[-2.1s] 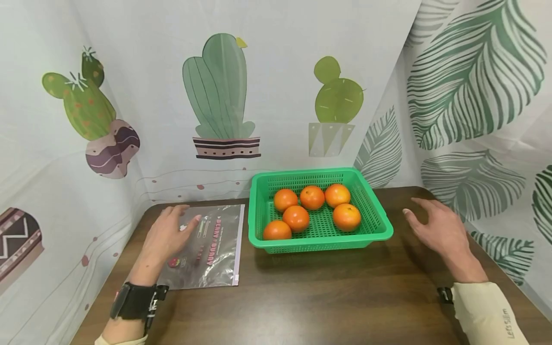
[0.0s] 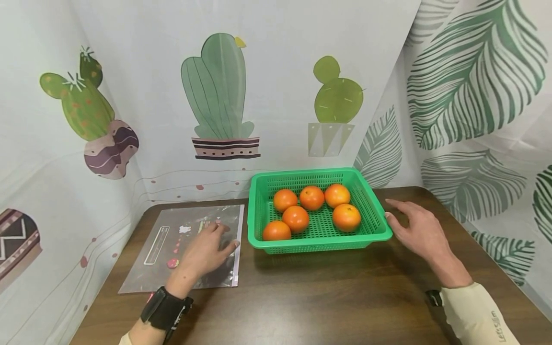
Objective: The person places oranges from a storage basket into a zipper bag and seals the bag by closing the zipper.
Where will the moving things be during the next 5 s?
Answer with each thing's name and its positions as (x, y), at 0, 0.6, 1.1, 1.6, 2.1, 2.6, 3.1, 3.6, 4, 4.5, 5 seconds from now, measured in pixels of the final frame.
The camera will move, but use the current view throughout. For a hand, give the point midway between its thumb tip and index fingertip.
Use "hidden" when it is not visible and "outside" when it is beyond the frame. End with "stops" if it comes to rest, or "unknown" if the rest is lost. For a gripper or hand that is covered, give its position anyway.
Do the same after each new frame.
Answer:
left hand: (234, 236) (238, 242) (240, 249) (239, 251) (237, 252) (235, 251) (231, 252) (229, 248) (226, 243) (226, 240) (226, 238)

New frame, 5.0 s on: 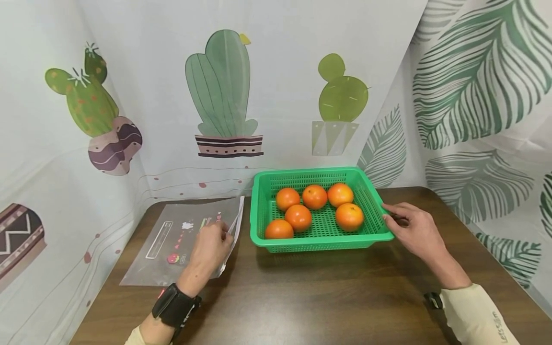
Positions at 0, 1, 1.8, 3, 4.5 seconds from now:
clear zipper bag: (188, 241) (189, 242) (195, 241) (204, 240) (213, 238)
left hand: (229, 236) (226, 230) (229, 225) (232, 221) (237, 218)

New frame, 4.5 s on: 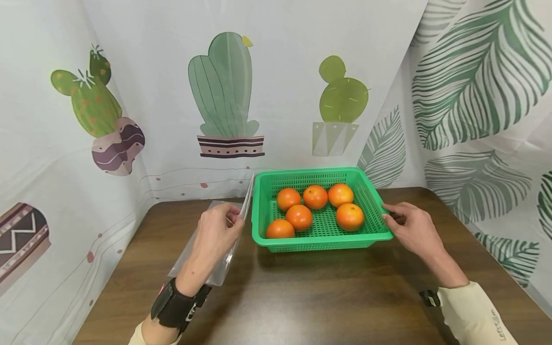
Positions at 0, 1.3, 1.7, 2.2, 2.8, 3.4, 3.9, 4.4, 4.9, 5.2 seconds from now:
clear zipper bag: (216, 238) (223, 233) (224, 233) (224, 232) (229, 230) stops
left hand: (239, 217) (247, 208) (247, 208) (247, 207) (253, 204) stops
right hand: (386, 211) (385, 211) (382, 209) (379, 205) (371, 196) (345, 182) (317, 183) (288, 185) (271, 188) (266, 192)

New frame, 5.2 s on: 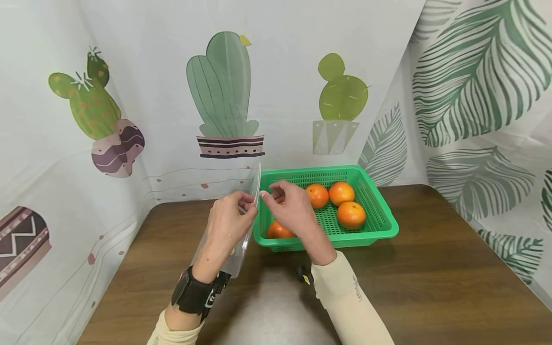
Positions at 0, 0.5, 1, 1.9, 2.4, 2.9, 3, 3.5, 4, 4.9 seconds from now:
clear zipper bag: (231, 230) (232, 230) (231, 230) (232, 230) (234, 229) (234, 227) (233, 227) (230, 224) (229, 222) (227, 218)
left hand: (254, 205) (254, 205) (255, 203) (256, 205) (254, 207) (244, 205) (242, 204) (227, 201) (216, 201) (203, 199)
right hand: (266, 192) (261, 195) (258, 196) (261, 196) (262, 198) (265, 197) (267, 197) (272, 198) (280, 199) (282, 199)

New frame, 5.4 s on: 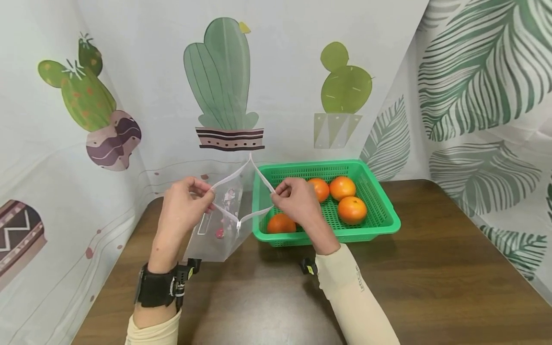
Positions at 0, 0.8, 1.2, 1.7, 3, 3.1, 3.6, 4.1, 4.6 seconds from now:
left hand: (211, 192) (221, 192) (222, 193) (221, 194) (224, 195) stops
right hand: (276, 197) (273, 197) (273, 196) (278, 193) (297, 193) (300, 192) (312, 192) (319, 193) (331, 191)

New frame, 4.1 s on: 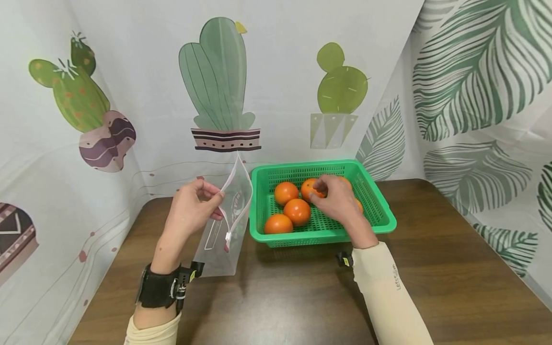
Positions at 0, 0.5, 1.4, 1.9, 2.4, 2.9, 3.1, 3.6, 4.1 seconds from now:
orange: (352, 210) (352, 210) (352, 210) (344, 213) (345, 214) (345, 212) (344, 211) (342, 205) (339, 196)
right hand: (316, 193) (328, 191) (336, 197) (338, 208) (338, 209) (338, 208) (338, 206) (336, 199) (334, 191)

